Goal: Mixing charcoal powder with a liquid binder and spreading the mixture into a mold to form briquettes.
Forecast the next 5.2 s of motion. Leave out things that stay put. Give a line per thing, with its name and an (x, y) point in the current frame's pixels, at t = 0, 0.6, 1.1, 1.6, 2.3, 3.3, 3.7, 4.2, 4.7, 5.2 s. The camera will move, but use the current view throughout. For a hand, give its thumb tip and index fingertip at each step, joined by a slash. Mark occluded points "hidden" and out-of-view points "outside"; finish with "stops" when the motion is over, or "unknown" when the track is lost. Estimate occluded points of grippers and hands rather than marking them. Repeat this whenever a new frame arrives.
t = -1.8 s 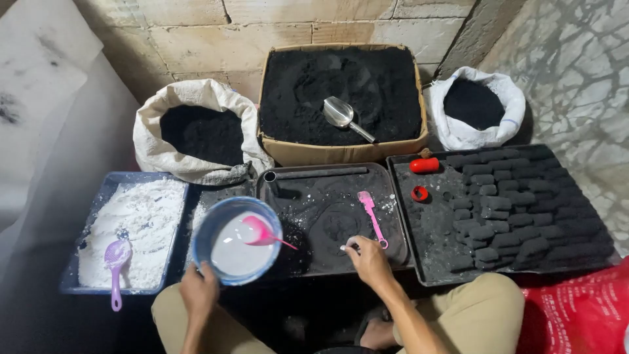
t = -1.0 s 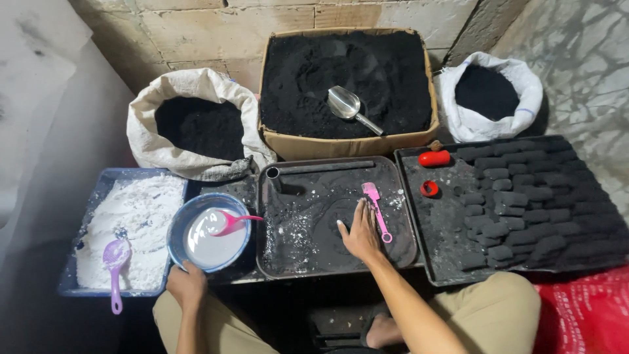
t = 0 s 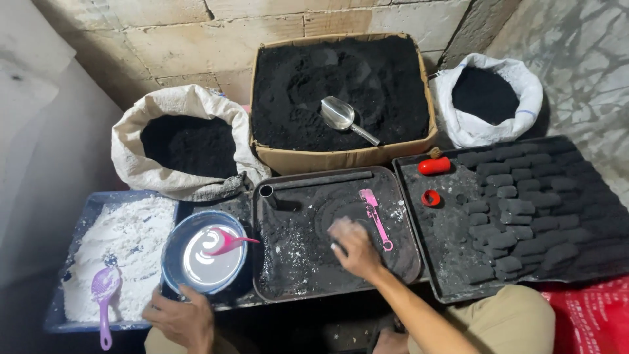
metal scoop: (344, 118) (344, 118) (344, 118) (341, 116) (391, 120) (359, 121) (363, 117) (369, 169) (366, 232) (368, 230)
left hand: (182, 286)/(157, 290) (310, 236)/(304, 219) (313, 227)/(306, 211) (312, 225)/(306, 209) (312, 222)/(306, 208) (320, 145)/(311, 131) (321, 147)/(315, 133) (320, 172)/(317, 173) (322, 232)/(316, 217) (325, 236)/(314, 219)
right hand: (335, 245)/(328, 231) (324, 251)/(318, 240) (362, 146)/(370, 132) (355, 133)/(362, 132) (412, 128)/(411, 125) (371, 134)/(368, 127) (376, 133)/(374, 125) (388, 186)/(383, 176) (386, 247)/(382, 232) (402, 252)/(385, 233)

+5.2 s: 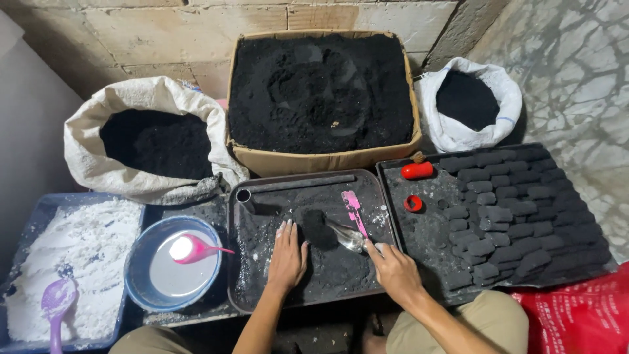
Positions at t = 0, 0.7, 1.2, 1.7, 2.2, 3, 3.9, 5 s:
metal scoop: (351, 238) (386, 131) (378, 106) (317, 121) (377, 79) (347, 77) (345, 90) (343, 227)
left hand: (306, 243)/(295, 225) (305, 207)/(297, 191) (297, 149)/(287, 137) (306, 147)/(293, 136) (303, 143)/(288, 131) (313, 137)/(302, 124) (309, 137)/(299, 124) (293, 226)/(289, 214)
right hand: (384, 260)/(368, 241) (406, 152)/(404, 147) (399, 121)/(396, 113) (339, 137)/(334, 127) (399, 95)/(399, 87) (364, 83)/(363, 75) (363, 105)/(361, 95) (370, 239)/(357, 228)

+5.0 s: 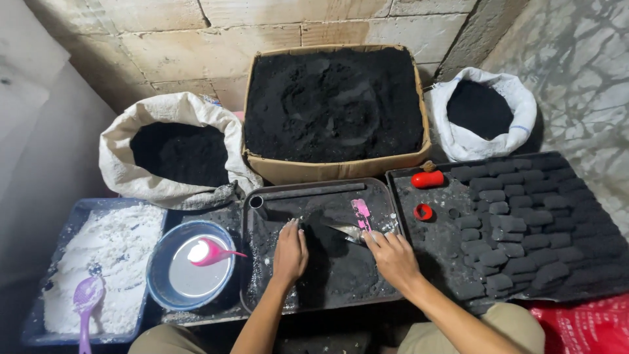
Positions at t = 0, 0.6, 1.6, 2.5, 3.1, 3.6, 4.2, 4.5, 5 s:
metal scoop: (351, 234) (379, 132) (366, 93) (344, 97) (355, 198) (357, 240) (381, 149) (362, 108) (334, 101)
left hand: (302, 232)/(298, 221) (321, 214)/(316, 202) (311, 197)/(309, 186) (309, 195)/(307, 186) (308, 204)/(307, 196) (311, 230)/(308, 221) (327, 218)/(322, 205) (306, 164)/(301, 152) (292, 124)/(278, 111)
right hand: (377, 245)/(365, 235) (404, 145)/(405, 143) (381, 102)/(379, 98) (355, 113)/(356, 106) (375, 212)/(371, 202) (383, 254)/(371, 241) (404, 170)/(402, 158) (386, 121)/(380, 111) (351, 108)/(351, 100)

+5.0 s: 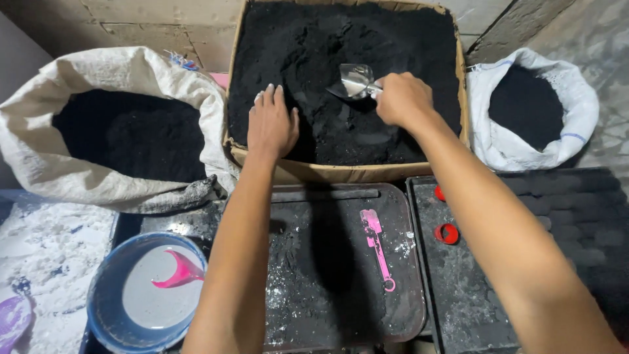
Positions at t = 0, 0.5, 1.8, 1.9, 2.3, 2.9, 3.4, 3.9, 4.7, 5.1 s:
metal scoop: (358, 84) (347, 80) (366, 277) (367, 283) (367, 283) (424, 145) (431, 62) (388, 65) (383, 156) (361, 274)
left hand: (295, 110)/(278, 89) (310, 103)/(289, 75) (319, 267)/(320, 243) (314, 267)/(313, 245) (313, 263)/(311, 240) (338, 271)/(328, 244) (334, 281)/(328, 250) (333, 273)/(329, 248) (304, 257)/(307, 238) (320, 268)/(319, 244)
right hand: (380, 96)/(380, 85) (363, 99)/(362, 87) (398, 291)/(390, 279) (398, 300)/(386, 285) (412, 305)/(394, 289) (449, 176)/(448, 159) (455, 93)/(452, 83) (404, 81)/(401, 77) (398, 175)/(399, 158) (394, 288)/(381, 272)

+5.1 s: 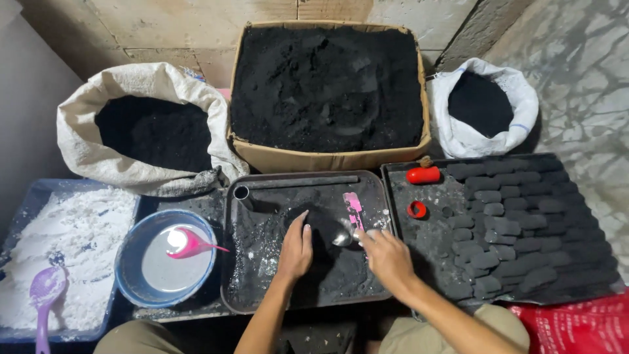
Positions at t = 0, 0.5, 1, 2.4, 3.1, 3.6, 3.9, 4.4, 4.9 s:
metal scoop: (342, 235) (341, 245) (375, 139) (352, 72) (341, 214) (349, 232) (348, 243) (372, 195) (387, 107)
left hand: (307, 226)/(307, 212) (289, 227)/(293, 213) (327, 240)/(322, 224) (309, 218)/(306, 207) (297, 226)/(292, 215) (322, 238)/(315, 217) (304, 234)/(298, 215) (332, 241)/(327, 224) (322, 248)/(319, 225)
right hand: (369, 244)/(358, 231) (379, 258)/(361, 246) (389, 169)/(391, 155) (364, 85)/(366, 80) (364, 229)/(357, 217) (376, 251)/(368, 236) (378, 261)/(363, 245) (388, 231)/(389, 213) (396, 129)/(396, 119)

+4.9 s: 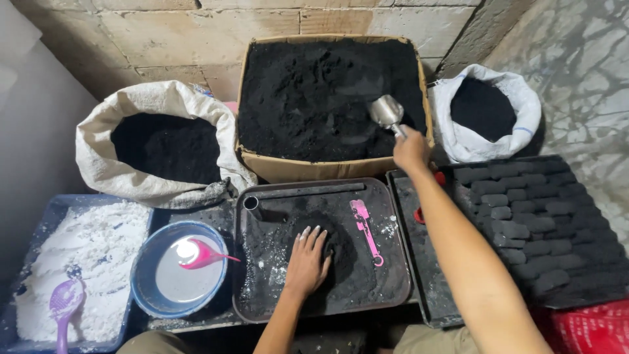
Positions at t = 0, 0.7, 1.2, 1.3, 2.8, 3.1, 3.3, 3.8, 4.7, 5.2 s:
left hand: (330, 256)/(326, 233) (328, 262)/(324, 238) (321, 260)/(323, 245) (315, 258)/(318, 248) (315, 254)/(316, 232) (310, 259)/(311, 239) (318, 271)/(316, 249) (318, 273)/(301, 249) (312, 258)/(312, 238) (316, 262)/(313, 245)
right hand: (400, 137)/(399, 127) (399, 149)/(407, 134) (333, 268)/(336, 244) (320, 270)/(320, 243) (327, 255)/(332, 232) (326, 260)/(323, 241) (320, 270)/(316, 249) (328, 269)/(338, 242) (334, 258)/(333, 237) (328, 257)/(329, 243)

